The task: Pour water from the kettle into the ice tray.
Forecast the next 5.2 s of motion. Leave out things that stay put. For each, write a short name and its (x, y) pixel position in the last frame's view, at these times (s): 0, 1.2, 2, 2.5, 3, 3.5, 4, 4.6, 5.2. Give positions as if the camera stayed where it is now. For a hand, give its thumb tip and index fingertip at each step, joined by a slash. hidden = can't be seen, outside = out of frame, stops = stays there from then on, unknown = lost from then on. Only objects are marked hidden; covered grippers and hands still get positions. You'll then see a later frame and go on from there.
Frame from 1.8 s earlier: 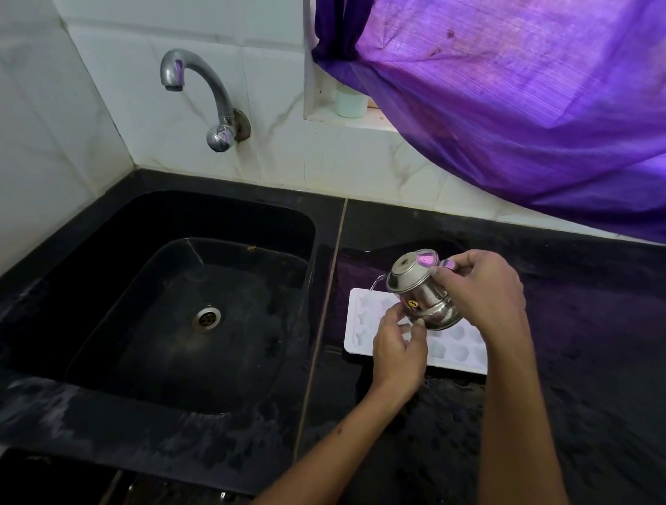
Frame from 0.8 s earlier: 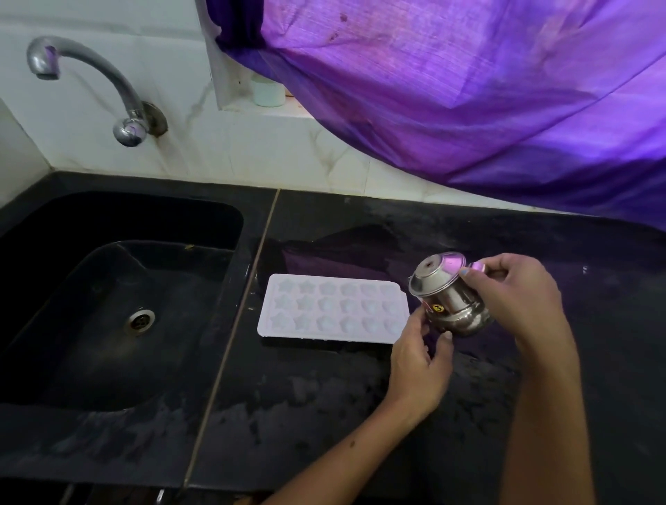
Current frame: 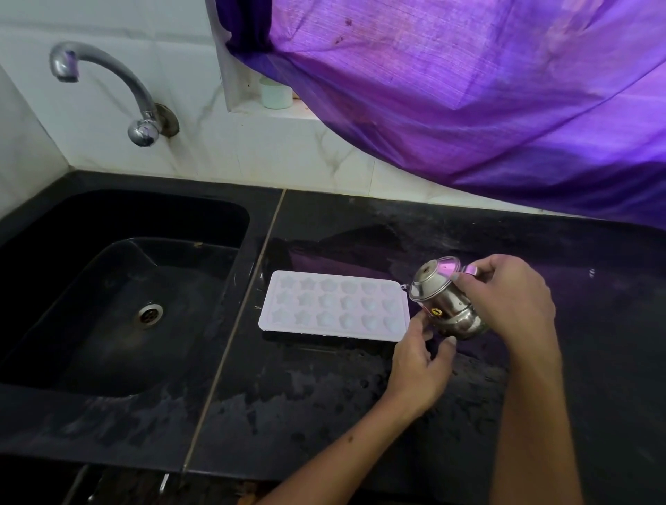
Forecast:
small steel kettle: (446, 297) (424, 291) (424, 289) (412, 281) (400, 283) (398, 281) (398, 276) (374, 275) (373, 277)
left hand: (451, 337)/(441, 306) (434, 334)/(425, 304) (428, 332)/(419, 301) (413, 328)/(402, 292) (407, 328)/(397, 297) (406, 326)/(402, 294) (401, 320)/(388, 288) (388, 318)/(380, 293) (386, 319)/(377, 294)
right hand: (454, 272)/(464, 282) (439, 263)/(444, 263) (439, 264)/(443, 267) (420, 256)/(430, 256) (411, 259)/(417, 256) (406, 259)/(413, 256) (404, 250)/(416, 251) (377, 252)/(386, 251) (378, 254)/(383, 251)

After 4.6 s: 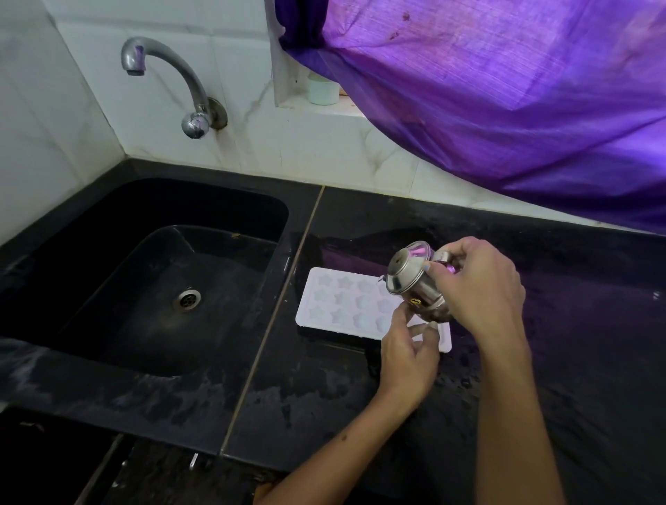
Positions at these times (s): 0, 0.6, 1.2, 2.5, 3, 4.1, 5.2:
small steel kettle: (418, 280) (417, 282) (404, 278) (375, 270) (365, 268) (481, 308) (502, 327)
left hand: (430, 326)/(422, 299) (427, 327)/(419, 300) (415, 325)/(403, 298) (385, 316)/(375, 286) (378, 315)/(370, 290) (492, 370)/(471, 318) (528, 391)/(501, 345)
right hand: (426, 258)/(435, 257) (427, 259)/(432, 257) (412, 259)/(418, 255) (379, 246)/(386, 245) (366, 247)/(370, 244) (495, 284)/(505, 283) (515, 307)/(519, 302)

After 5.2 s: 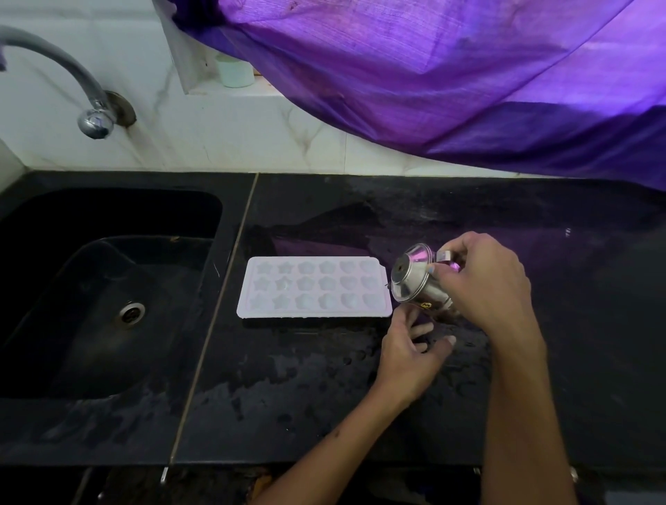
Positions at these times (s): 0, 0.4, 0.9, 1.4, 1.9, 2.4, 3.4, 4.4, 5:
small steel kettle: (426, 282) (427, 279) (404, 274) (399, 275) (397, 274) (396, 266) (371, 271) (352, 267) (342, 270)
left hand: (456, 336)/(429, 299) (440, 328)/(418, 292) (424, 324)/(406, 289) (422, 326)/(402, 292) (421, 325)/(400, 289) (409, 319)/(391, 284) (396, 318)/(382, 293) (376, 314)/(362, 286) (368, 311)/(360, 293)
right hand: (432, 262)/(436, 257) (438, 254)/(445, 252) (414, 253)/(416, 248) (407, 255)/(409, 248) (406, 253)/(407, 247) (399, 245)/(409, 235) (376, 252)/(377, 248) (349, 245)/(357, 242) (332, 248)/(342, 245)

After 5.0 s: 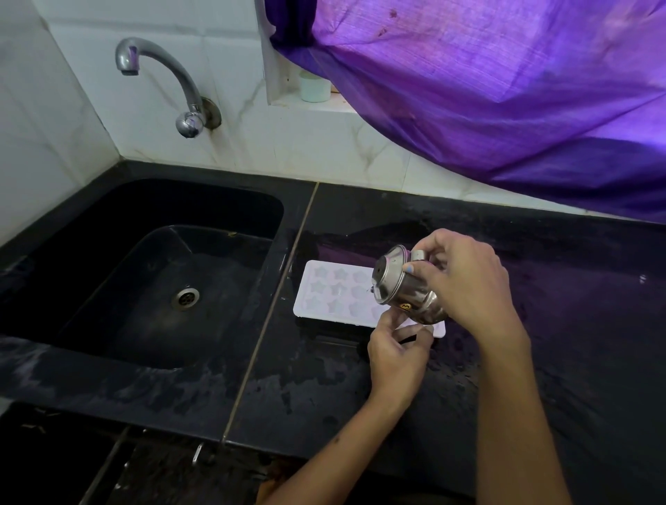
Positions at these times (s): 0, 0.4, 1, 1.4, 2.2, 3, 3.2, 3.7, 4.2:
small steel kettle: (407, 283) (407, 283) (401, 274) (386, 276) (384, 278) (391, 272) (382, 267) (357, 268) (356, 270)
left hand: (427, 328)/(420, 309) (426, 327)/(419, 308) (416, 321)/(395, 290) (409, 324)/(387, 294) (410, 324)/(387, 295) (408, 322)/(387, 290) (398, 316)/(378, 285) (377, 313)/(364, 291) (376, 313)/(364, 294)
right hand: (403, 261)/(414, 259) (403, 267)/(415, 263) (407, 256)/(410, 251) (382, 255)/(388, 249) (380, 256)/(384, 248) (395, 251)/(398, 245) (383, 245)/(385, 236) (349, 244)/(351, 236) (347, 246)/(350, 235)

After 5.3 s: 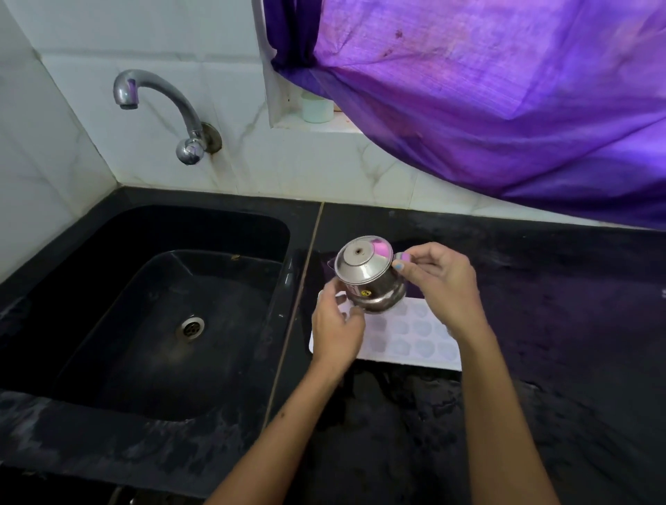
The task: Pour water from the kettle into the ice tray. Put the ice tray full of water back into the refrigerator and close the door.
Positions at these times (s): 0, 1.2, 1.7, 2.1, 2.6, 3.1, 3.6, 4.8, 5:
small steel kettle: (369, 273) (374, 213) (374, 216) (374, 216) (374, 216) (374, 216) hidden hidden hidden
white ice tray: (386, 330) (386, 330) (386, 330) (388, 328) (388, 328) (316, 335) outside hidden hidden
left hand: (356, 306)/(348, 275) (369, 230)/(363, 209) (339, 239)/(329, 230) (320, 290)/(307, 286) (317, 321)/(327, 315) (227, 355)/(237, 345) outside unknown
right hand: (396, 264)/(399, 261) (395, 215)/(395, 208) (430, 241)/(432, 239) (463, 305)/(463, 316) (457, 323)/(451, 323) (389, 304)/(383, 303) (122, 437)/(113, 439) unknown

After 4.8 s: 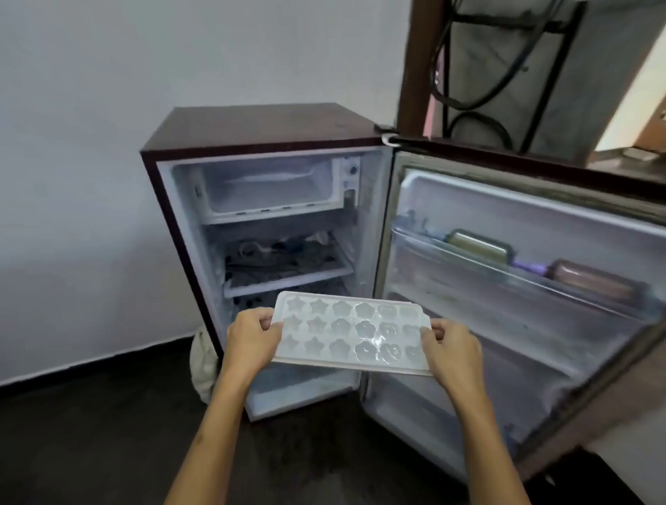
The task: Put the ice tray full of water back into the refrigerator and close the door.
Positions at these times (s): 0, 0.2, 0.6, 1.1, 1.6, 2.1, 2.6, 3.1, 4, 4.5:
white ice tray: (352, 332) (321, 289) (293, 229) (273, 193) stops
maroon refrigerator door: (499, 318) (499, 318) (499, 318) (499, 318) (499, 318) (499, 318) (499, 318) (499, 318) (448, 305) (438, 314)
left hand: (278, 324)/(285, 326) (251, 286)/(253, 295) (230, 233)/(228, 231) (228, 189)/(228, 194) (235, 190)/(230, 190) (243, 189)/(237, 191) (285, 232)/(274, 233) (418, 258)/(404, 239) outside outside
right hand: (428, 327)/(420, 330) (386, 276)/(383, 284) (346, 211)/(348, 219) (314, 180)/(316, 185) (307, 180)/(308, 183) (304, 170)/(306, 179) (320, 203)/(328, 195) (510, 242)/(510, 232) outside outside

